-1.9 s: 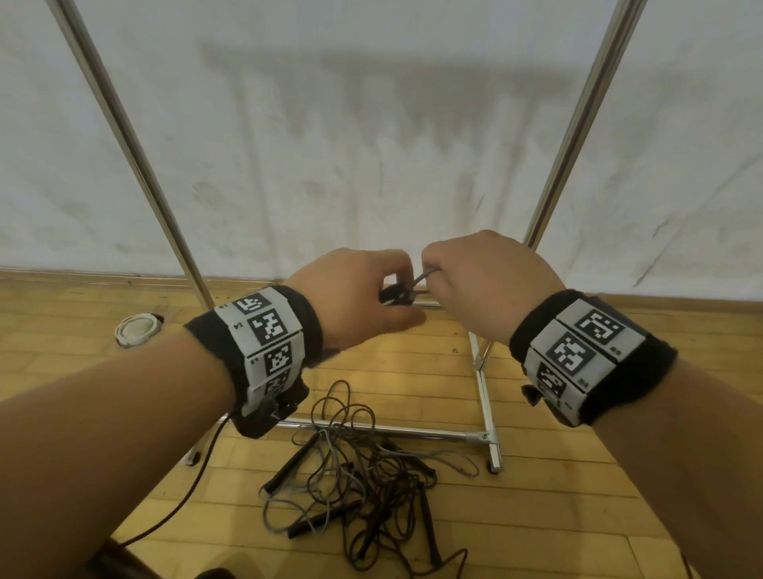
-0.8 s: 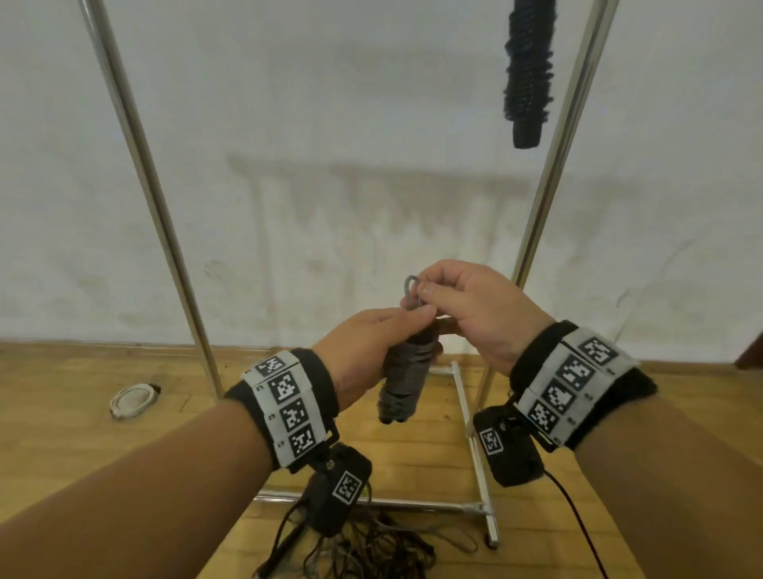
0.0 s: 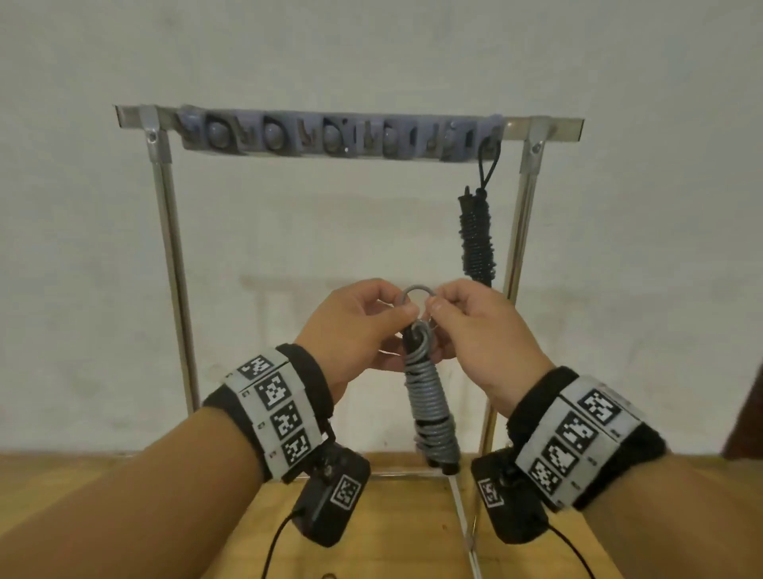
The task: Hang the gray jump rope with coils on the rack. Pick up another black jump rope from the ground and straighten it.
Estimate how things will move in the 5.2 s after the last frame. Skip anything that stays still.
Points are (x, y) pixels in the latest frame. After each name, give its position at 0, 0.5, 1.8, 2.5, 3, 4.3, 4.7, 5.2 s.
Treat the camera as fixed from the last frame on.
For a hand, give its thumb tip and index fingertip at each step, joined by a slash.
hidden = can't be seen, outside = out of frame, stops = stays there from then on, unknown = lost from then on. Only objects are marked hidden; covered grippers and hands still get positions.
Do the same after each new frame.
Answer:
gray coiled jump rope: (427, 396) (433, 260) stops
black jump rope: outside outside (414, 506) hidden hidden (456, 544) (453, 555) (432, 518)
left hand: (416, 311)/(412, 319) (435, 162)/(438, 169) (394, 392)/(397, 399) outside outside (371, 556)/(369, 511) (386, 498)/(380, 419) (400, 448)/(391, 470)
right hand: (431, 299)/(424, 304) (452, 160)/(442, 184) (404, 366)/(407, 379) outside outside (446, 506)/(456, 518) (414, 497)/(422, 505) (403, 453)/(405, 471)

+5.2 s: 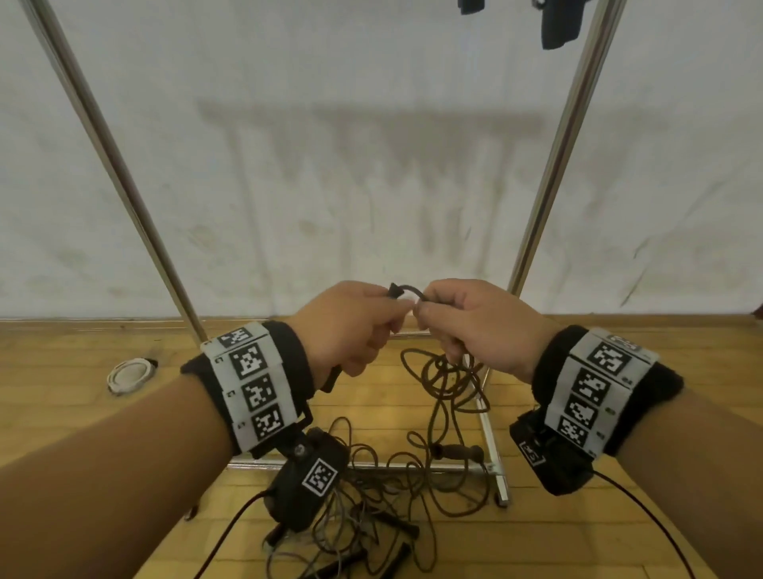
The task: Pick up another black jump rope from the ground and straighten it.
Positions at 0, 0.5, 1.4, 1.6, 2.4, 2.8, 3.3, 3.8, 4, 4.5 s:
black jump rope: (448, 380) (458, 416) (401, 430) (407, 427) (442, 422) (423, 396) (436, 375) (433, 355) (419, 348) (451, 412)
left hand: (410, 302)/(397, 328) (335, 203)/(317, 256) (406, 280)/(377, 323) (303, 203)/(297, 235) (420, 352)/(399, 372) (402, 300)/(386, 326) (322, 225)/(303, 256) (298, 289)/(311, 256) (284, 260)/(297, 244) (402, 330)/(390, 348)
right hand: (414, 307)/(416, 329) (436, 386)/(441, 399) (374, 360)/(365, 374) (391, 393)/(394, 415) (418, 375)/(427, 397) (412, 358)/(402, 369) (454, 421)/(479, 432) (426, 357)/(427, 382) (439, 363)/(443, 386) (404, 333)/(411, 359)

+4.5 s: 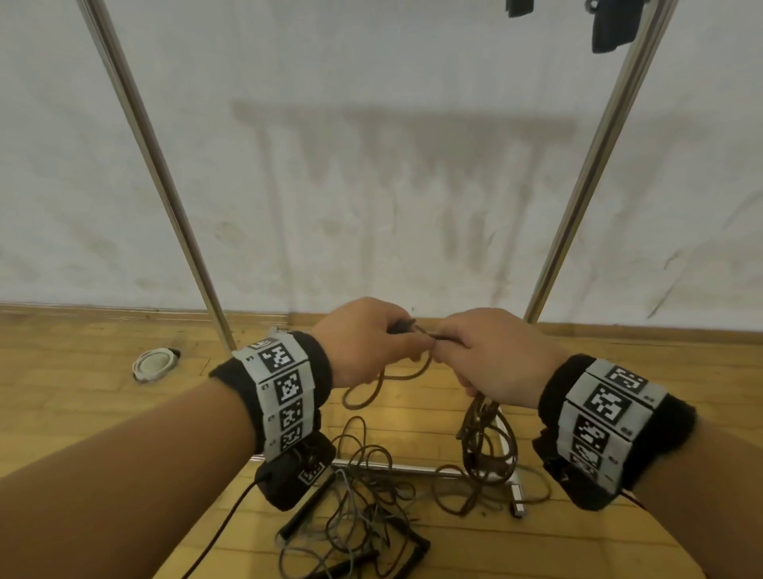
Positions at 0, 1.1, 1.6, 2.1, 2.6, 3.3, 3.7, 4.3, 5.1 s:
black jump rope: (477, 418) (448, 407) (427, 319) (426, 338) (434, 396) (416, 318) (406, 374) (432, 345) (444, 371)
left hand: (429, 332)/(416, 350) (447, 344)/(425, 364) (379, 232)/(370, 264) (341, 251)/(343, 263) (432, 350)/(436, 352) (341, 230)/(346, 254) (420, 302)/(441, 277) (445, 307)/(431, 323) (388, 290)/(406, 273)
right hand: (432, 336)/(437, 362) (439, 355)/(451, 386) (453, 367)/(469, 392) (462, 399)/(478, 425) (440, 350)/(451, 373) (468, 387)/(479, 405) (441, 361)/(457, 391) (447, 330)/(458, 376) (453, 358)/(466, 387)

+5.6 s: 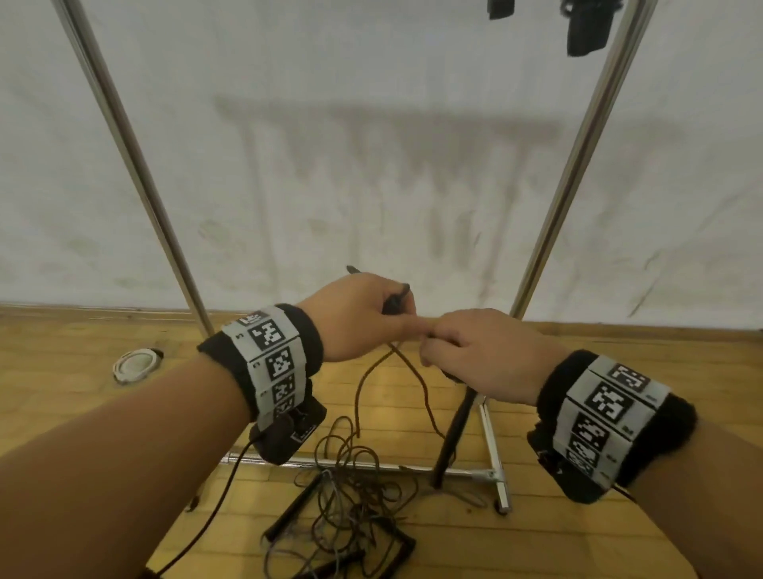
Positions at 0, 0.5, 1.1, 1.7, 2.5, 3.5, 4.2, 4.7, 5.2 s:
black jump rope: (405, 361) (378, 328) (411, 364) (404, 335) (393, 351) (423, 330) (428, 326) (454, 321) (453, 337)
left hand: (429, 316)/(407, 326) (302, 243)/(302, 266) (407, 363)/(426, 320) (358, 313)/(358, 322) (394, 294)/(388, 311) (421, 319)/(415, 328) (434, 305)/(437, 309) (464, 322)/(459, 325) (463, 362)/(469, 377)
right hand: (420, 337)/(430, 363) (454, 385)/(465, 406) (446, 334)/(443, 361) (461, 353)/(466, 377) (450, 360)/(458, 359) (479, 326)/(467, 350) (467, 323)/(451, 313) (503, 279)/(475, 281) (442, 270)/(413, 303)

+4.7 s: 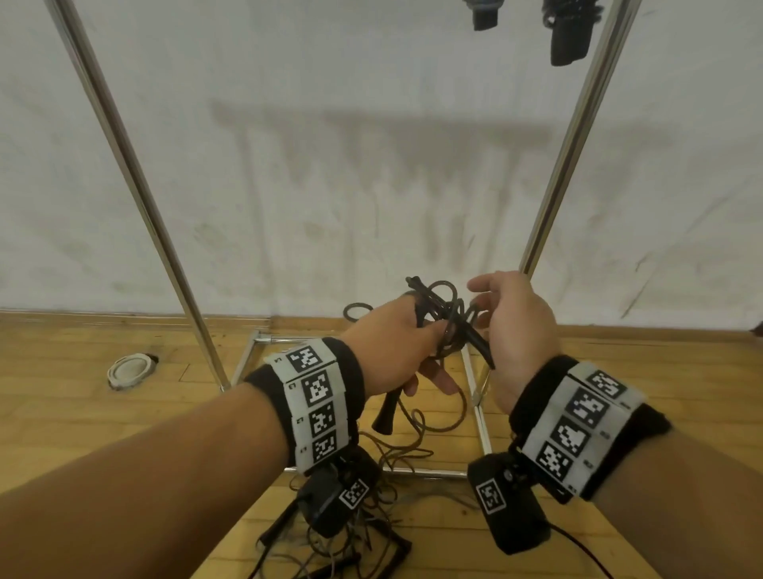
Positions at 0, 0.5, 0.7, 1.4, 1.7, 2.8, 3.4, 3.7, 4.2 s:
black jump rope: (445, 322) (444, 337) (437, 333) (409, 332) (396, 338) (404, 367) (425, 328) (420, 335) (408, 322)
left hand: (454, 323)/(450, 326) (454, 361)/(459, 377) (442, 344)/(447, 349) (395, 335)/(393, 363) (385, 337)/(370, 370) (410, 329)/(410, 354) (396, 339)/(394, 333) (396, 329)/(395, 327) (394, 311)/(397, 315)
right hand: (492, 281)/(465, 283) (432, 272)/(404, 304) (431, 293)/(414, 295) (445, 275)/(440, 264) (410, 296)/(406, 284) (448, 313)/(435, 324) (449, 328)/(433, 323) (441, 334)/(421, 325) (436, 344)/(423, 326)

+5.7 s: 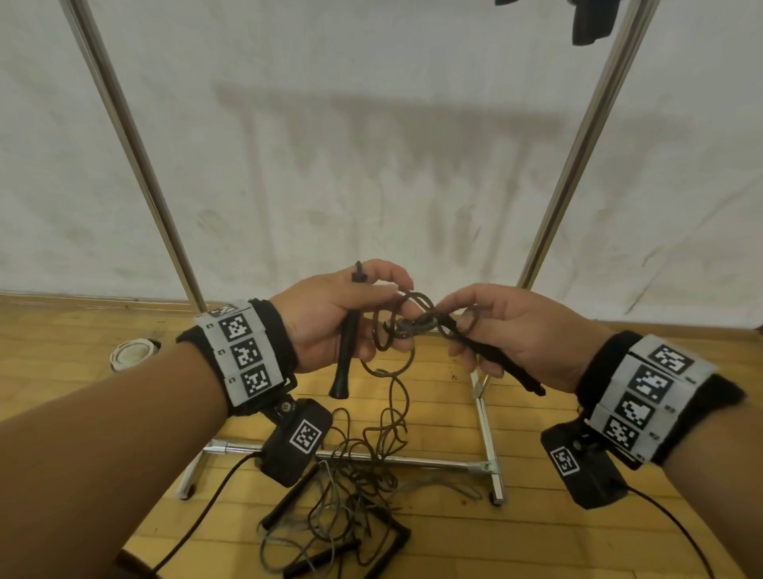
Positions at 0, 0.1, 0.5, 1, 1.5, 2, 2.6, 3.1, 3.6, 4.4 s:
black jump rope: (409, 325) (408, 334) (401, 355) (389, 344) (394, 368) (383, 369) (377, 344) (387, 349) (391, 352) (399, 364)
left hand: (396, 293)/(411, 290) (399, 313)/(415, 296) (406, 311)/(410, 327) (395, 280)/(397, 298) (426, 342)/(412, 335) (389, 372)/(383, 362) (389, 315)/(368, 335) (387, 306)/(380, 332) (393, 291)/(381, 327) (413, 302)/(401, 336)
right hand: (457, 320)/(438, 317) (454, 321)/(439, 299) (442, 345)/(419, 336) (438, 304)/(411, 329) (418, 328)/(414, 317) (443, 297)/(435, 305) (471, 321)/(471, 335) (479, 375)/(462, 344) (435, 324)/(442, 344) (407, 340)/(404, 322)

